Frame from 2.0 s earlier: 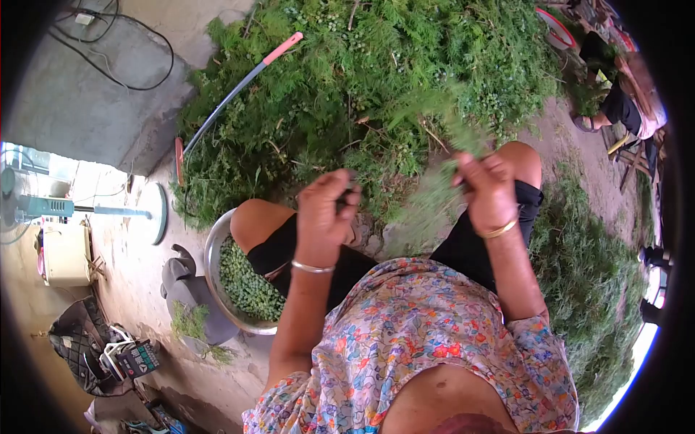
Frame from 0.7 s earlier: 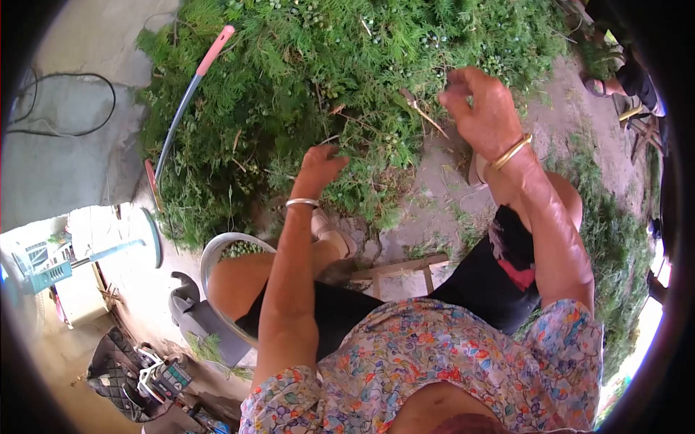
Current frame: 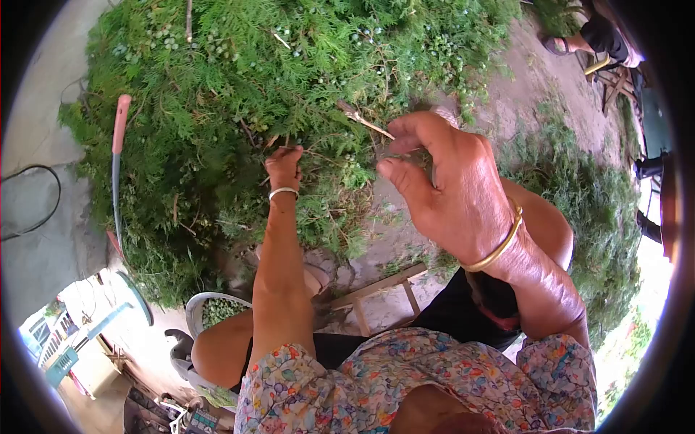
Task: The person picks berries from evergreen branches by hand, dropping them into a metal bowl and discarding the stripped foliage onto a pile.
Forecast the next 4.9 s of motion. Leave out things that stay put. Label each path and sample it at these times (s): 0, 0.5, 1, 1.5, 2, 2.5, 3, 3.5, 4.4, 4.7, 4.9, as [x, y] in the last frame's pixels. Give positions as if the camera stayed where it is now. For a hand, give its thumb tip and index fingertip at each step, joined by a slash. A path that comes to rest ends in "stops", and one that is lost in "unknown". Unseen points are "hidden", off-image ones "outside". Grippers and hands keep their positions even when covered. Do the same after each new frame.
forked evergreen sprig: hidden [249, 141] [255, 189] [236, 152] [222, 172] [225, 165] [210, 188] [214, 194] [246, 176] [240, 178] [241, 171]
handful of green berries: hidden hidden hidden hidden hidden [157, 220] [182, 248] hidden hidden hidden [169, 226]
left hand: [298, 148]/[294, 146] [225, 181]/[223, 171] [352, 272]/[353, 249] [256, 247]/[239, 229] [206, 221]/[209, 219] [131, 200]/[143, 199] [148, 221]/[172, 218] [151, 219]/[163, 226] [259, 223]/[259, 210] [219, 207]/[224, 214] [149, 203]/[164, 199]
right hand: [397, 164]/[407, 135] [313, 176]/[324, 188] [280, 182]/[281, 185] [273, 165]/[282, 179] [270, 193]/[272, 194] [262, 188]/[263, 186] [264, 198]/[262, 197] [271, 193]/[270, 195] [297, 199]/[294, 195] [294, 210]/[295, 212] [289, 202]/[289, 201]

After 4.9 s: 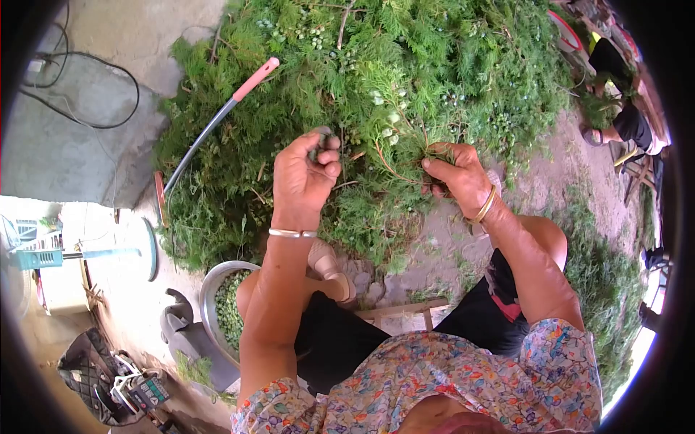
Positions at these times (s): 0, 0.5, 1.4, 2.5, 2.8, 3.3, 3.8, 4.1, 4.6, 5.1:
forked evergreen sprig: [397, 136] [384, 137] [383, 139] [382, 140] [379, 142] [383, 143] [376, 148] [374, 150] [365, 142] [356, 155]
handful of green berries: [318, 152] [317, 151] [314, 148] [344, 165] hidden hidden hidden hidden [326, 173] [317, 178]
left hand: [314, 127]/[325, 132] [372, 149]/[369, 152] [304, 128]/[315, 133] [370, 161]/[367, 156] [369, 178]/[374, 161] [371, 175]/[370, 159] [363, 183]/[371, 168] [350, 164]/[348, 153] [326, 150]/[327, 148] [317, 146]/[315, 148]
right hand: [422, 162]/[417, 165] [411, 171]/[407, 177] [424, 170]/[418, 168] [420, 171]/[418, 166] [419, 172]/[418, 168] [420, 174]/[420, 170] [416, 176]/[415, 172] [414, 176]/[412, 171] [409, 177]/[406, 173] [407, 182]/[402, 176]

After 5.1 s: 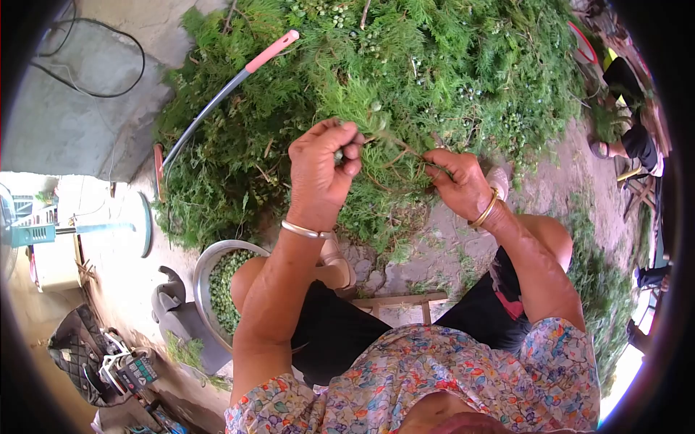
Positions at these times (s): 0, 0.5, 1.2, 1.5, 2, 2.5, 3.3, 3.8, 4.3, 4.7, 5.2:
forked evergreen sprig: [382, 136] [392, 142] [393, 145] [391, 142] [386, 151] [402, 115] [409, 139] [418, 136] [394, 142] [391, 122] [460, 108]
handful of green berries: [340, 155] [330, 145] [322, 135] [319, 131] [304, 129] [292, 128] [314, 130] [330, 132] [322, 131] [316, 130] [316, 137]
left hand: [343, 121]/[340, 123] [328, 118]/[335, 116] [363, 132]/[360, 131] [313, 106]/[327, 110] [360, 136]/[361, 125] [282, 100]/[297, 100] [392, 142]/[392, 137] [333, 110]/[342, 109] [400, 151]/[401, 139] [320, 109]/[327, 109] [312, 109]/[320, 116]
right hand: [430, 169]/[426, 163] [443, 168]/[435, 154] [446, 176]/[435, 159] [447, 177]/[437, 160] [443, 180]/[430, 158] [444, 161]/[439, 152] [442, 172]/[444, 154] [451, 165]/[452, 152] [436, 180]/[430, 172] [445, 164]/[441, 152] [482, 127]/[469, 142]

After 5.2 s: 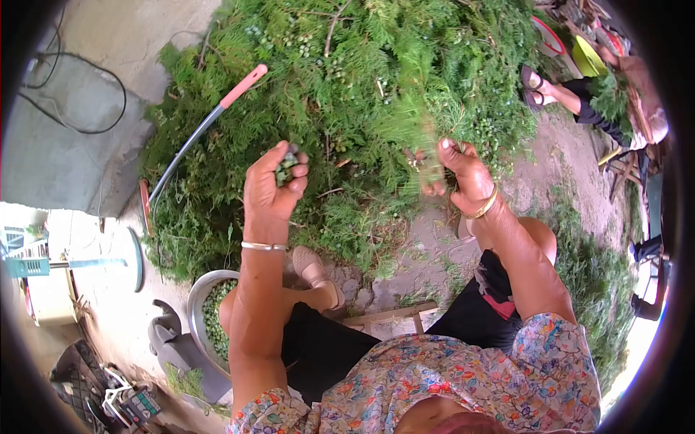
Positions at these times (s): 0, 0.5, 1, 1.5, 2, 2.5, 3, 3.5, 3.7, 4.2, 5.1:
forked evergreen sprig: [416, 125] [435, 136] [455, 170] [584, 226] hidden hidden hidden hidden hidden hidden hidden
handful of green berries: [286, 168] [172, 236] hidden hidden hidden hidden hidden hidden hidden hidden hidden
small evergreen sprig: hidden hidden hidden hidden hidden hidden hidden [403, 162] [424, 140] [446, 166] [432, 182]
left hand: [280, 142]/[288, 148] [161, 218]/[169, 218] [205, 340]/[205, 339] [200, 337]/[184, 324] [181, 323]/[183, 327] [346, 206]/[341, 203] [385, 208]/[380, 208] [381, 191]/[381, 178] [425, 201]/[423, 183] [442, 191]/[433, 168] [344, 194]/[345, 195]
right hand: [438, 140]/[428, 156] [469, 147]/[452, 192] [477, 173]/[463, 201] [570, 247]/[565, 236] [608, 277]/[604, 276] [476, 144]/[469, 141] [472, 142]/[466, 151] [439, 168]/[441, 173] [441, 146]/[432, 155] [434, 173]/[423, 186] [444, 173]/[444, 160]

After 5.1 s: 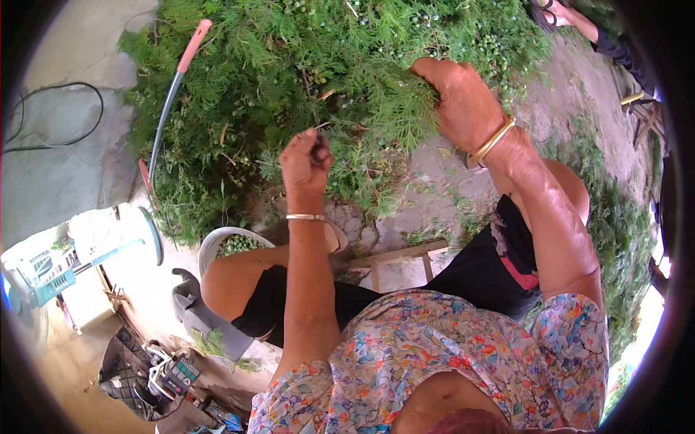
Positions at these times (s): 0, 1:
small evergreen sprig: [405, 106] [408, 90]
left hand: [311, 132]/[314, 133] [352, 141]/[354, 150]
right hand: [420, 94]/[418, 77] [399, 94]/[417, 89]

